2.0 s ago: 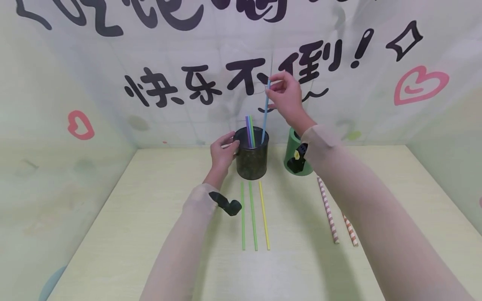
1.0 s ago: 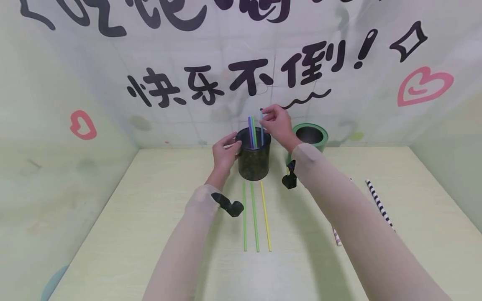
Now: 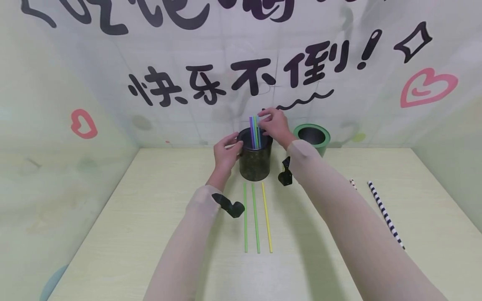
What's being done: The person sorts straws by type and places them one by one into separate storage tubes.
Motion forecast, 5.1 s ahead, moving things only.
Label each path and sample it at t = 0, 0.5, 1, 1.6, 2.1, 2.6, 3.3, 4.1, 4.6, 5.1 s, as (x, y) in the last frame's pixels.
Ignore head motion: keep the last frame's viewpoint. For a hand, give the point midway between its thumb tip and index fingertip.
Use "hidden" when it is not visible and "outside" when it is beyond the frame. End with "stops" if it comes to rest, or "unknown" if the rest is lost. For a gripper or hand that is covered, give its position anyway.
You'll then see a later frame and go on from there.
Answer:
thin yellow straw: (267, 217) (267, 217) (267, 217) (267, 217) (267, 217) (267, 217) (266, 218) (268, 216) (272, 204) (275, 181)
right hand: (252, 121) (254, 119) (254, 131) (258, 166) (258, 183) (256, 185) (256, 186) (257, 184) (265, 169) (269, 146)

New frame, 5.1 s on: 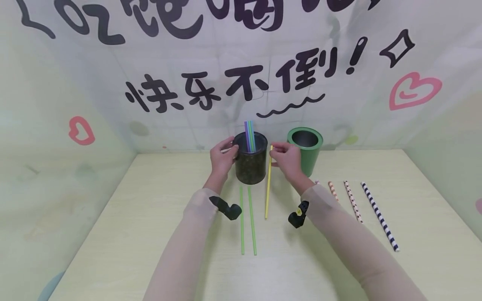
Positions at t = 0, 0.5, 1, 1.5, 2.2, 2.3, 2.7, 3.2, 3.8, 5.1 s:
thin yellow straw: (269, 182) (271, 151) (269, 116) (263, 108) (262, 125) (261, 127) (256, 133) stops
right hand: (264, 149) (266, 117) (266, 81) (258, 75) (255, 105) (253, 108) (249, 118) (248, 123) (249, 122) (250, 168)

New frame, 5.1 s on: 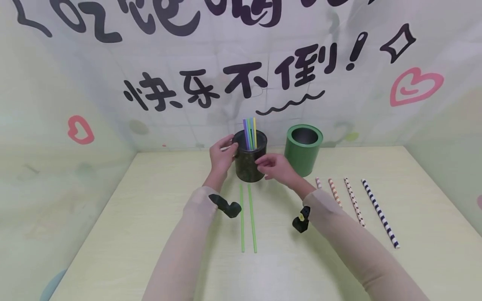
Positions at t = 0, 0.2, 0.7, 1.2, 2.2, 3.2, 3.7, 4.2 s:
thin green straw: (252, 218) (252, 218) (252, 218) (252, 218) (253, 218) (260, 211) (261, 198) (264, 173)
right hand: (250, 166) (248, 170) (243, 183) (242, 186) (243, 187) (249, 178) (254, 164) (257, 138)

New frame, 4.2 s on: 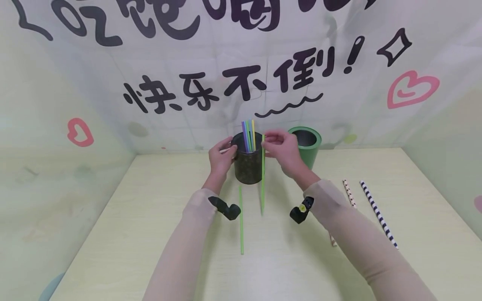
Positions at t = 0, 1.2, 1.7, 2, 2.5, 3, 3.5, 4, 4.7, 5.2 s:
thin green straw: (263, 175) (257, 113) (262, 120) (260, 127) (258, 134) stops
right hand: (256, 140) (251, 84) (256, 101) (254, 112) (251, 124) (251, 123) (251, 126) (250, 154) (238, 186) (234, 187)

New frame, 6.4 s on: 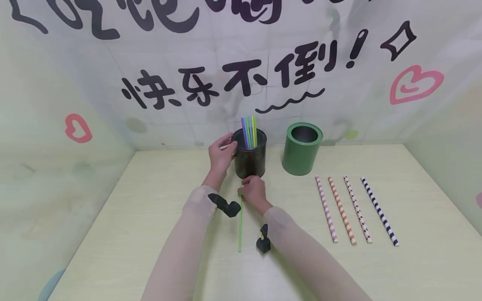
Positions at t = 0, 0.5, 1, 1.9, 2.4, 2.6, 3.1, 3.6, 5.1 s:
thin green straw: (240, 218) (244, 218) (249, 208) (260, 161) (262, 119) (262, 114) (264, 111) (263, 122) (257, 132)
right hand: (234, 187) (236, 186) (242, 174) (257, 125) (260, 88) (260, 79) (260, 83) (258, 103) (258, 117)

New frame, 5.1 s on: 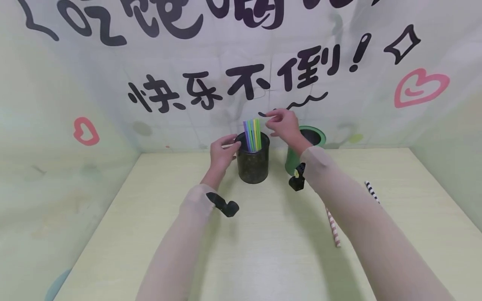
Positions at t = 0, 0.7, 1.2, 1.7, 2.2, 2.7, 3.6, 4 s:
navy and white striped straw: (373, 192) (373, 192) (373, 192) (373, 192) (373, 192) (412, 203) (415, 196) (408, 169)
left hand: (231, 138) (269, 120) (289, 132) (292, 136) stops
right hand: (260, 120) (312, 129) (354, 151) (371, 179) (368, 186) (365, 188) (370, 179) (362, 149)

